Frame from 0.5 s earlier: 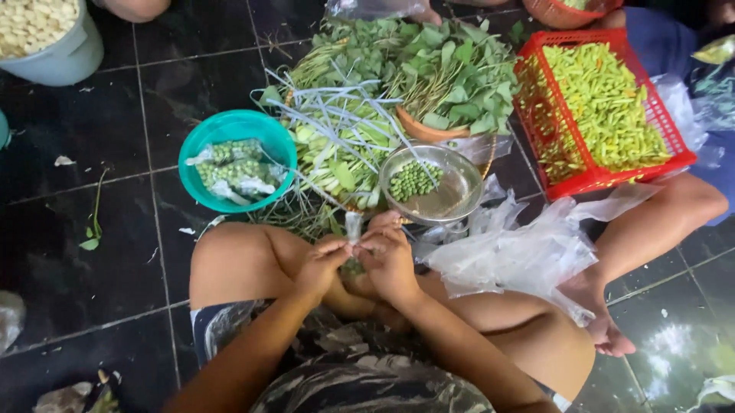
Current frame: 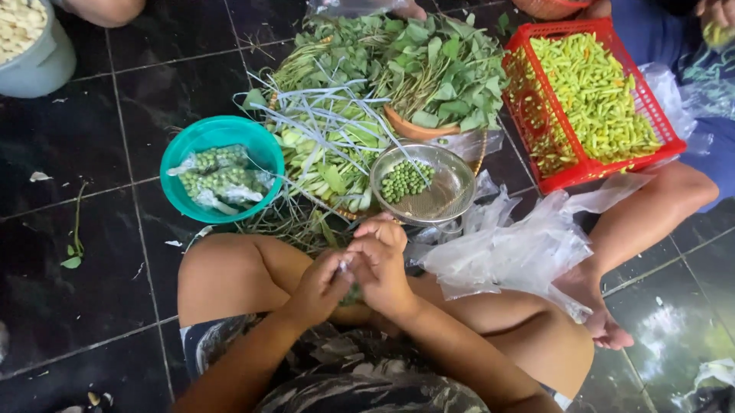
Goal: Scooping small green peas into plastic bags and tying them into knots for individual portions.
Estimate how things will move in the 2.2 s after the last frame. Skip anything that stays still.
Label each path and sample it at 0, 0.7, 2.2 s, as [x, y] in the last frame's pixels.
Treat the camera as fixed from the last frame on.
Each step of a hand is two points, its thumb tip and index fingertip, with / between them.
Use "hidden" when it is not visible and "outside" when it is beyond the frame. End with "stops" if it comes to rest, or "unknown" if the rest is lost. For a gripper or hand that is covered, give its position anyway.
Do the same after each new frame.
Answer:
small plastic bag of green peas: [350, 287] [237, 170] [229, 168]
left hand: [343, 270]/[352, 257] [273, 178]/[256, 149] [319, 191]/[320, 184]
right hand: [340, 254]/[346, 258] [383, 158]/[381, 159] [363, 173]/[370, 173]

